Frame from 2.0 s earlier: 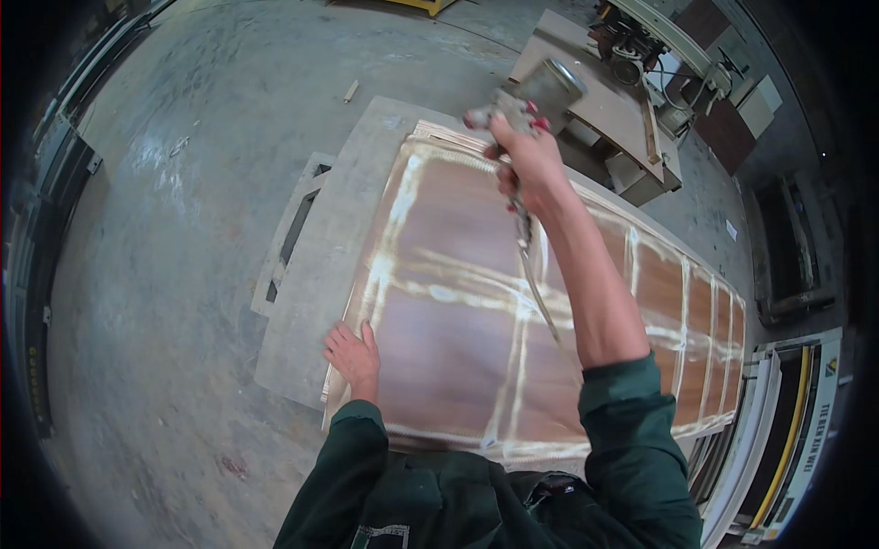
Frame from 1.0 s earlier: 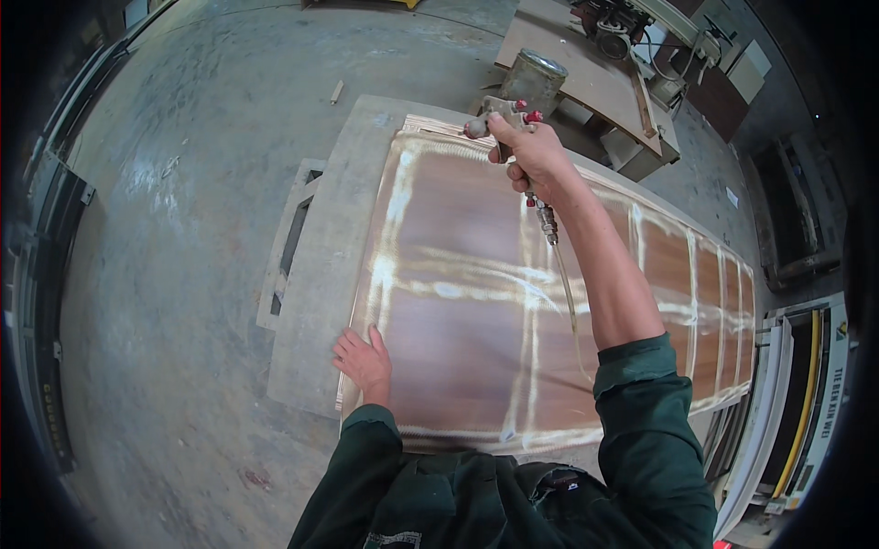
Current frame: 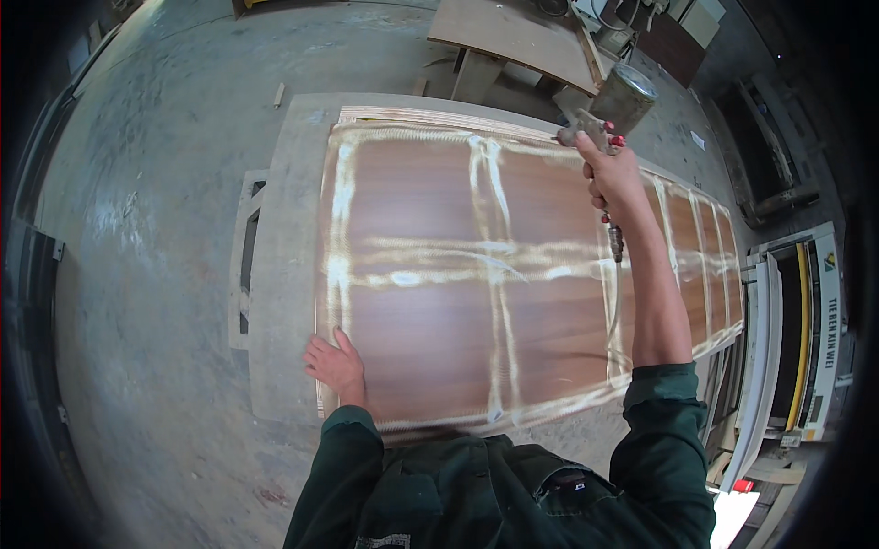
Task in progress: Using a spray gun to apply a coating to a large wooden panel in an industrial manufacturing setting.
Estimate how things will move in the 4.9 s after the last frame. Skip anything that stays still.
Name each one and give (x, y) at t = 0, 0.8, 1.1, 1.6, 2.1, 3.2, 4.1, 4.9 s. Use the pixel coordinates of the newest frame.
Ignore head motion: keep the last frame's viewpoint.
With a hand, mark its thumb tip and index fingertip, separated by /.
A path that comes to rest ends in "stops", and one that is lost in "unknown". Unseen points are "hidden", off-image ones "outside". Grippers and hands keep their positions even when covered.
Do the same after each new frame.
metal spray gun with cup and red knobs: (602, 128) (436, 88) (484, 96) (586, 133) (497, 106) (565, 128) (582, 144) (473, 109)
right hand: (578, 136)/(586, 162) (411, 104)/(432, 135) (455, 111)/(477, 140) (559, 142)/(570, 171) (474, 121)/(491, 148) (541, 141)/(549, 162) (560, 153)/(567, 175) (449, 125)/(464, 147)

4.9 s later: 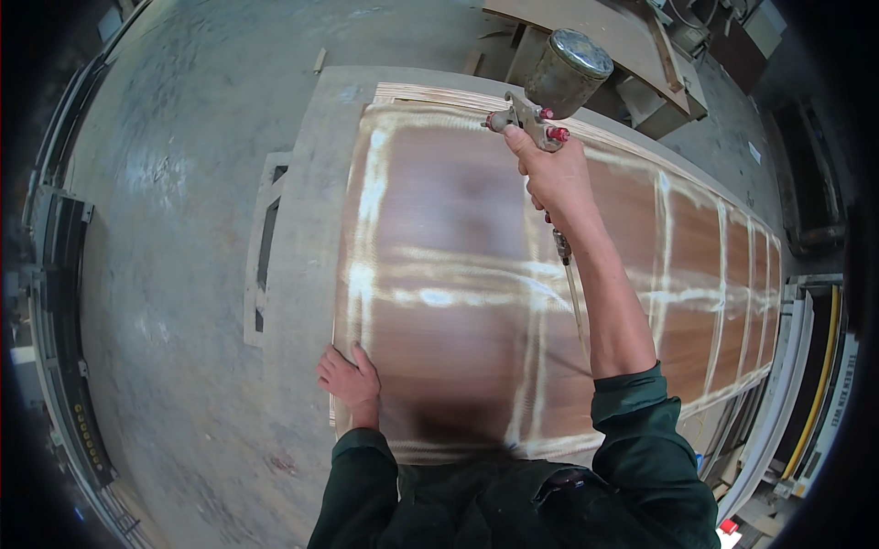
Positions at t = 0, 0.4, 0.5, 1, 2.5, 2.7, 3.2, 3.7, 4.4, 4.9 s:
metal spray gun with cup and red knobs: (540, 110) (474, 98) (484, 100) (630, 157) (629, 525) (636, 540) (624, 547) (607, 547) outside outside
left hand: (356, 347)/(328, 346) (357, 346)/(329, 345) (357, 346)/(329, 345) (351, 345)/(325, 345) (552, 490)/(562, 480) (593, 537)/(605, 530) (578, 545)/(585, 538) (562, 544)/(571, 536) outside outside/(588, 546)
right hand: (507, 127)/(525, 158) (448, 121)/(464, 146) (456, 123)/(474, 148) (601, 168)/(608, 197) outside/(612, 509) outside/(625, 522) outside/(609, 526) outside/(593, 527) outside/(583, 537) outside/(611, 542)

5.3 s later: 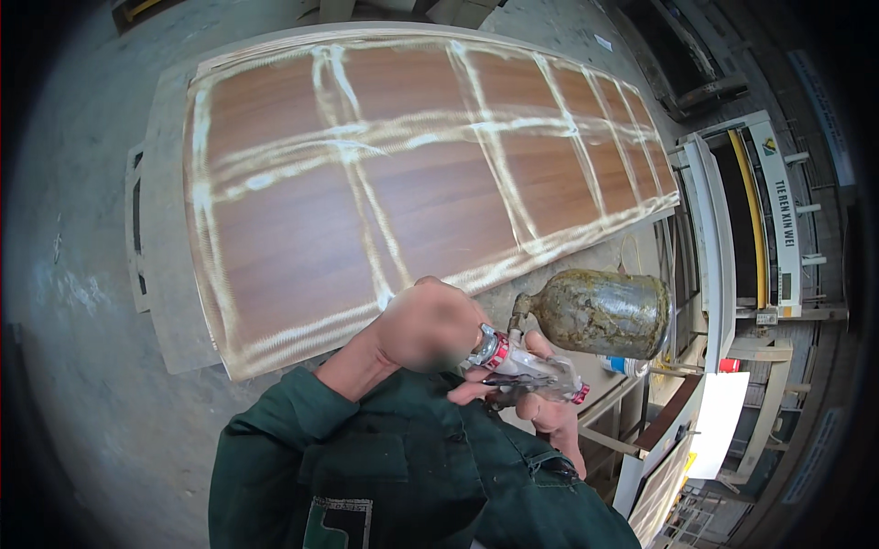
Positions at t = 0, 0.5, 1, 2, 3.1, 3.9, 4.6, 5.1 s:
metal spray gun with cup and red knobs: (544, 349) (539, 255) (517, 188) (459, 171) (544, 181) (375, 190) (278, 214) (317, 207)
left hand: (464, 338)/(482, 331) (304, 297)/(298, 294) (242, 313)/(221, 312) (240, 318)/(218, 318) (233, 320)/(213, 321) (236, 336)/(212, 328) stops
right hand: (534, 411)/(522, 323) (502, 292)/(500, 278) (494, 199)/(487, 224) (433, 192)/(442, 209) (516, 191)/(520, 203) (344, 225)/(358, 219) (248, 263)/(272, 230) (284, 253)/(308, 223)

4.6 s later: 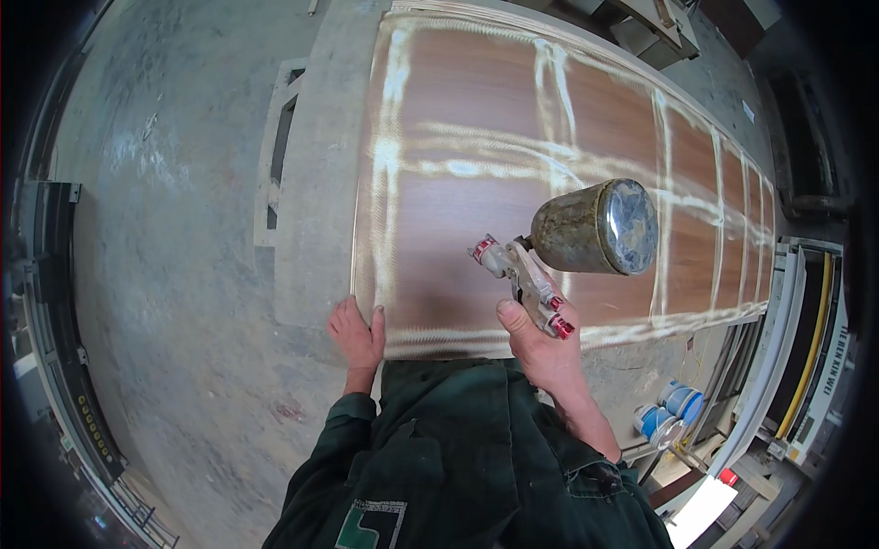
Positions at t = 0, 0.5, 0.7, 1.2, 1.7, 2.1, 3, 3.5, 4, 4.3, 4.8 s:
metal spray gun with cup and red knobs: (538, 261) (572, 267) (577, 269) (590, 278) (609, 288) (619, 294) (638, 297) (574, 269) (583, 280) (588, 287) (604, 314)
left hand: (379, 311)/(351, 296) (377, 310)/(350, 296) (377, 310)/(351, 296) (376, 309)/(350, 296) (375, 309)/(349, 295) (374, 308)/(349, 294) (504, 294)/(506, 253) (412, 302)/(389, 270) (410, 302)/(387, 271) (428, 293)/(412, 264) (640, 368)/(680, 330)
right hand: (499, 304)/(512, 263) (532, 303)/(545, 268) (540, 304)/(550, 269) (556, 308)/(562, 282) (574, 312)/(575, 321) (584, 316)/(588, 304) (603, 312)/(604, 325) (535, 306)/(549, 278) unknown

